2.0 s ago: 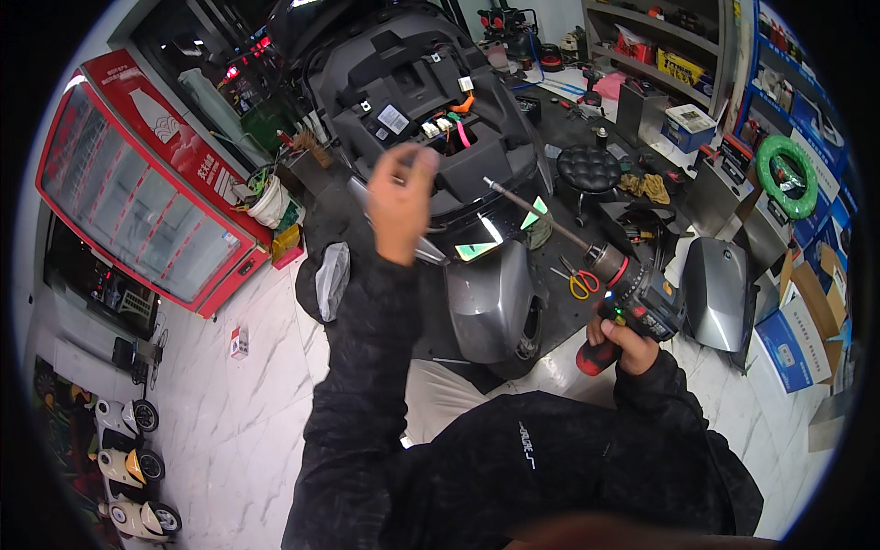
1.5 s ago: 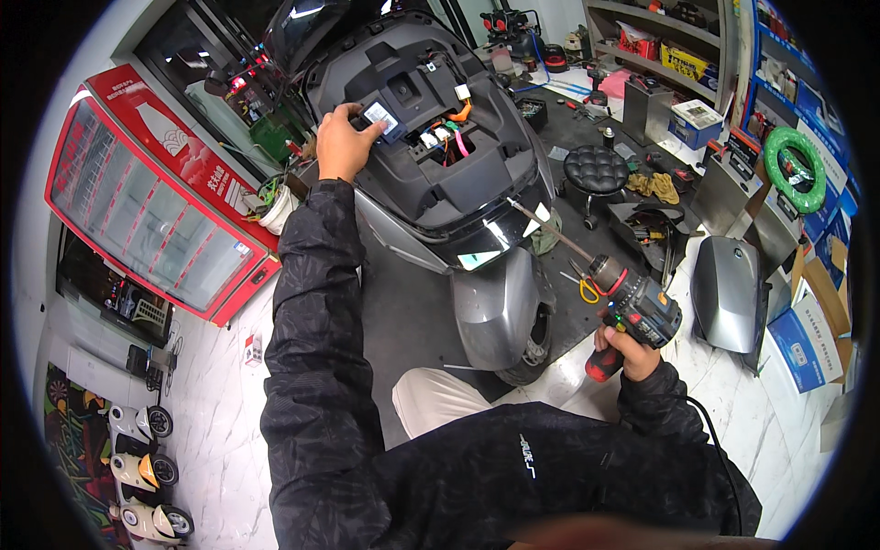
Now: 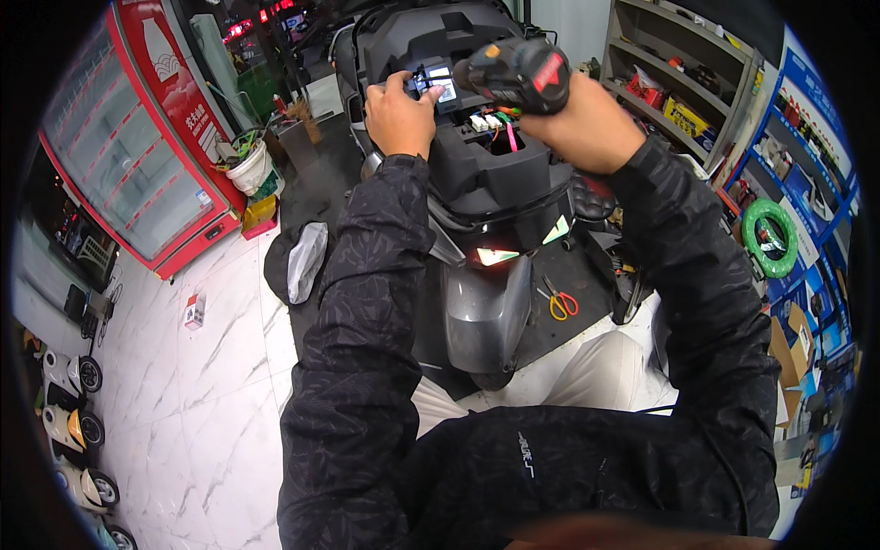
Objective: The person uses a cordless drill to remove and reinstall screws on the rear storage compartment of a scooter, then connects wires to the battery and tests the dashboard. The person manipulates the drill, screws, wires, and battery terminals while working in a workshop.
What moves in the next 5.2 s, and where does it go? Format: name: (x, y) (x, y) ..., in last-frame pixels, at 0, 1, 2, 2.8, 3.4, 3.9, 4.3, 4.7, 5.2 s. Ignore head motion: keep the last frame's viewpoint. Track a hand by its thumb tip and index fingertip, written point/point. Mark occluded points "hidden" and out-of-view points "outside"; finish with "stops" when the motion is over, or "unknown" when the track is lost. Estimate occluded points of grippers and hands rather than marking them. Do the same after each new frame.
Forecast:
cordless drill with long bit: (523, 77) (500, 59) (575, 348) (596, 340) (602, 344) (642, 303) (596, 173) (568, 158) (542, 153)
small silver screw: hidden hidden (417, 278) (441, 258) (484, 239) (511, 163) (470, 97) (453, 102) hidden
left hand: (440, 91)/(406, 78) (441, 89)/(409, 78) (407, 288)/(410, 266) (433, 247)/(447, 237) (470, 241)/(482, 235) (451, 139)/(403, 117) (444, 113)/(377, 81) stops
right hand: (526, 121)/(532, 112) (511, 105)/(515, 88) (553, 382)/(549, 358) (571, 372)/(561, 356) (574, 356)/(578, 354) (609, 321)/(604, 301) (570, 209)/(569, 194) (549, 195)/(542, 175) (533, 190)/(531, 175)

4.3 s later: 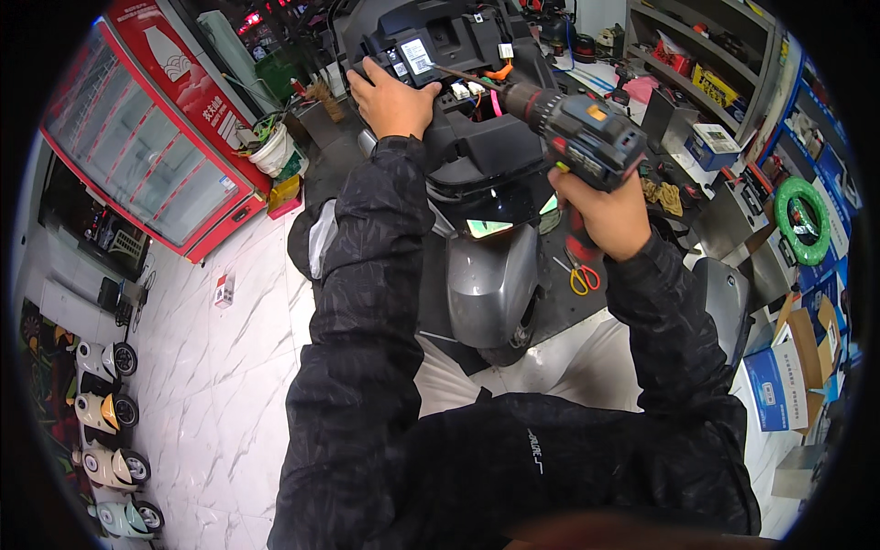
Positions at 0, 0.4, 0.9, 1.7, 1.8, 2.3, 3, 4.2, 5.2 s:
cordless drill with long bit: (584, 135) (551, 119) (523, 116) (471, 118) (470, 118) (479, 109) (473, 103) stops
small silver screw: (435, 66) (418, 73) hidden hidden hidden hidden hidden hidden hidden
left hand: (434, 85)/(361, 61) (431, 84)/(364, 59) (432, 85)/(364, 60) (431, 90)/(369, 62) (430, 91)/(369, 62) (427, 91)/(371, 63) (426, 93)/(372, 61) (432, 87)/(393, 50) (428, 89)/(389, 53)
right hand: (556, 176)/(555, 159) (531, 161)/(525, 140) (514, 156)/(514, 141) (489, 147)/(506, 135) (489, 150)/(507, 137) (489, 153)/(515, 135) (487, 142)/(509, 126) (490, 137)/(507, 123) (490, 135)/(506, 117)

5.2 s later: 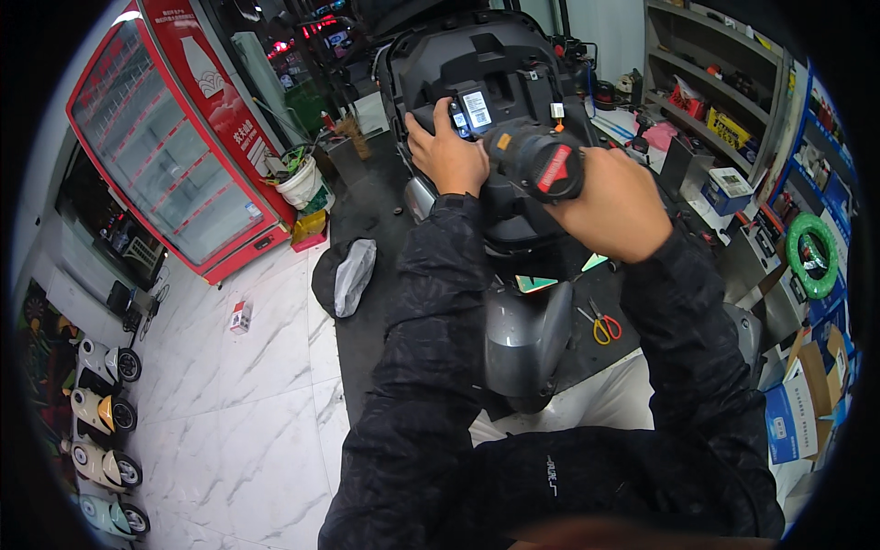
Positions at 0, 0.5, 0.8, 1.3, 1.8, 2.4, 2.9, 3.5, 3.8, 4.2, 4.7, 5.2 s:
cordless drill with long bit: (533, 161) (553, 134) (554, 136) (525, 105) (531, 103) (532, 100) (554, 147) (560, 186) (563, 184) (564, 175) (530, 150) (528, 159)
right hand: (554, 198)/(566, 181) (554, 177)/(563, 164) (554, 176)/(561, 162) (572, 111)/(562, 90) (565, 113)/(576, 96) (568, 117)/(570, 96) (587, 153)/(580, 131) (582, 201)/(576, 171) (587, 196)/(577, 165) (593, 160)/(573, 137) (558, 105)/(554, 101) (558, 118)/(563, 114)

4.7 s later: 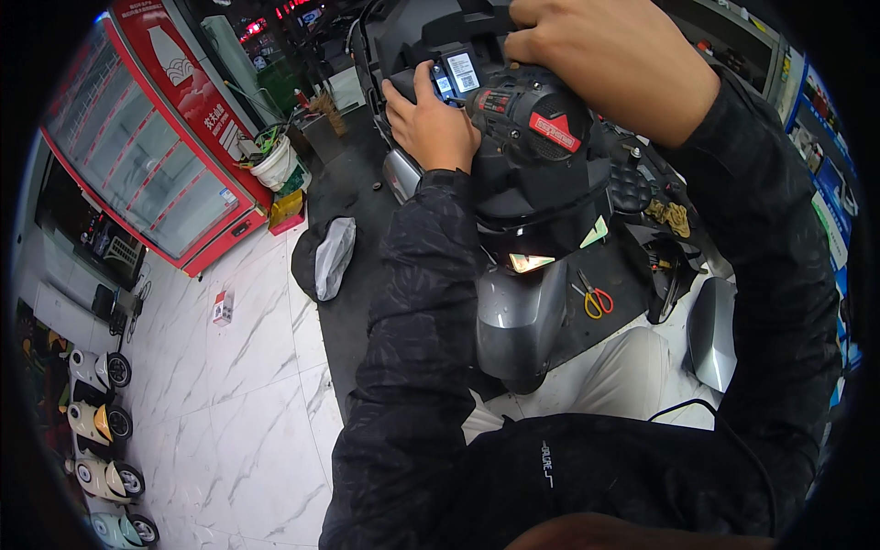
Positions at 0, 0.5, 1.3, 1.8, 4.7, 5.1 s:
cordless drill with long bit: (531, 115) (523, 106) (700, 299) (633, 388) hidden (657, 382)
silver finned module with wires: hidden hidden hidden (489, 369) hidden (308, 379)
left hand: (458, 107)/(426, 67) (472, 104)/(425, 70) (462, 141)/(402, 112) (442, 145)/(388, 121) (419, 403)/(413, 400) (310, 369)/(309, 368)
right hand: (564, 65)/(559, 60) (564, 79)/(569, 75) (689, 318)/(695, 311) (636, 392)/(637, 380) unknown

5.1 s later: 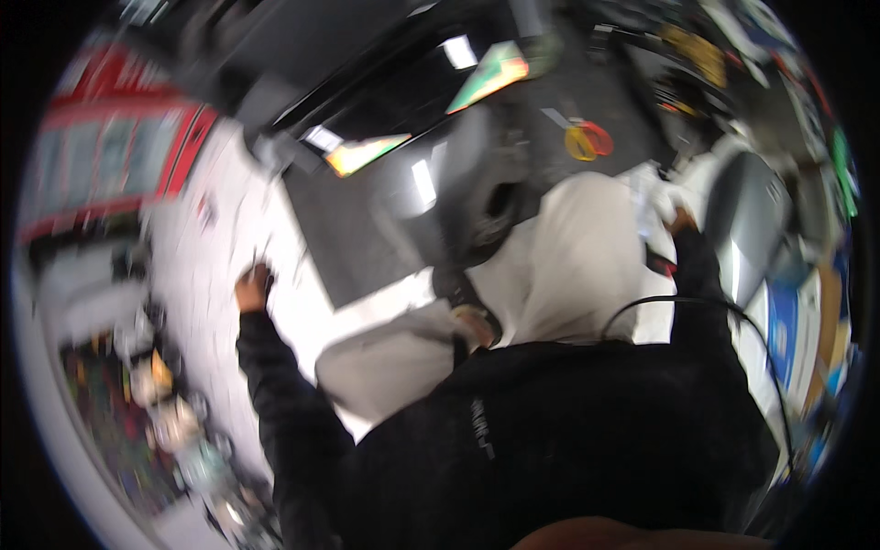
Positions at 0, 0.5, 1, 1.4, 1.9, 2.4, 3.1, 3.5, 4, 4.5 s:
cordless drill with long bit: (657, 258) (700, 244) (775, 215) (744, 358) (684, 338) (666, 320) (679, 325) (658, 294) hidden hidden
silver finned module with wires: (261, 276) (247, 286) (165, 271) (266, 258) (272, 255) (280, 239) (234, 186) (272, 157) hidden hidden
small silver screw: hidden (222, 251) (149, 217) (199, 240) (234, 204) (262, 181) (329, 79) (350, 73) hidden hidden
left hand: (261, 266)/(263, 262) (226, 268)/(231, 259) (149, 238)/(146, 208) (192, 242)/(218, 204) (202, 213)/(241, 192) (226, 192)/(271, 176) (310, 157)/(182, 122) (337, 122)/(220, 103) unknown
right hand: (661, 196)/(666, 186) (652, 251)/(654, 227) (741, 208)/(747, 187) (668, 342)/(658, 285) (616, 331)/(605, 281) (600, 298)/(605, 249) (608, 303)/(606, 241) (589, 279)/(597, 235) (643, 64)/outside unknown

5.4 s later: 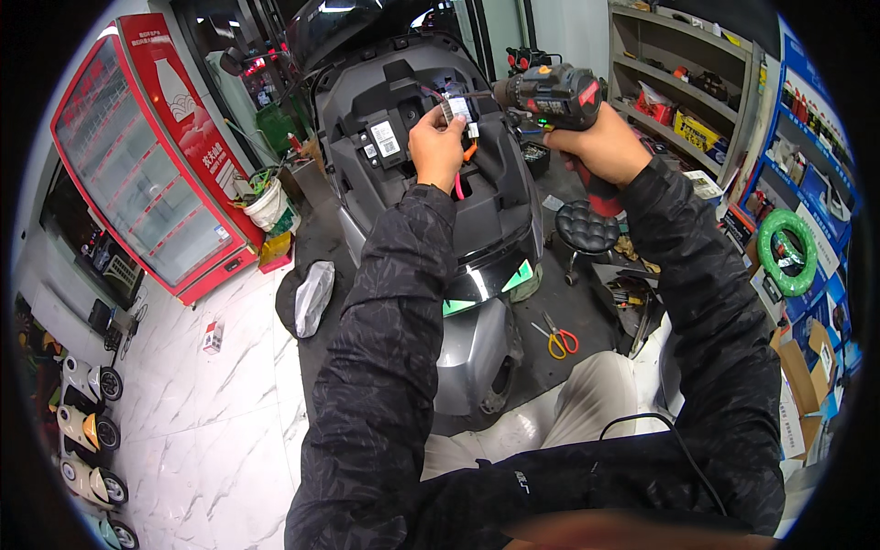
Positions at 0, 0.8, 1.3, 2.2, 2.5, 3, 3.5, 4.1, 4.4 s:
cordless drill with long bit: (553, 99) (475, 52) (478, 51) (527, 106) (558, 114) (605, 192) (613, 200) (621, 393) (586, 416)
silver finned module with wires: (457, 110) (450, 110) (449, 110) (441, 109) (446, 104) (471, 112) (472, 115) (448, 109) (428, 101)
left hand: (462, 117)/(452, 109) (475, 142)/(454, 151) (468, 145)/(455, 144) (451, 106)/(435, 97) (459, 99)/(439, 83) (486, 109)/(474, 89) (484, 110)/(472, 92) (452, 96)/(447, 84) (432, 95)/(426, 84)
right hand: (550, 139)/(553, 139) (527, 76)/(545, 77) (525, 69)/(541, 73) (542, 143)/(550, 134) (560, 158)/(568, 141) (579, 220)/(583, 192) (583, 228)/(590, 204) (625, 399)/(629, 385) (596, 422)/(595, 409)

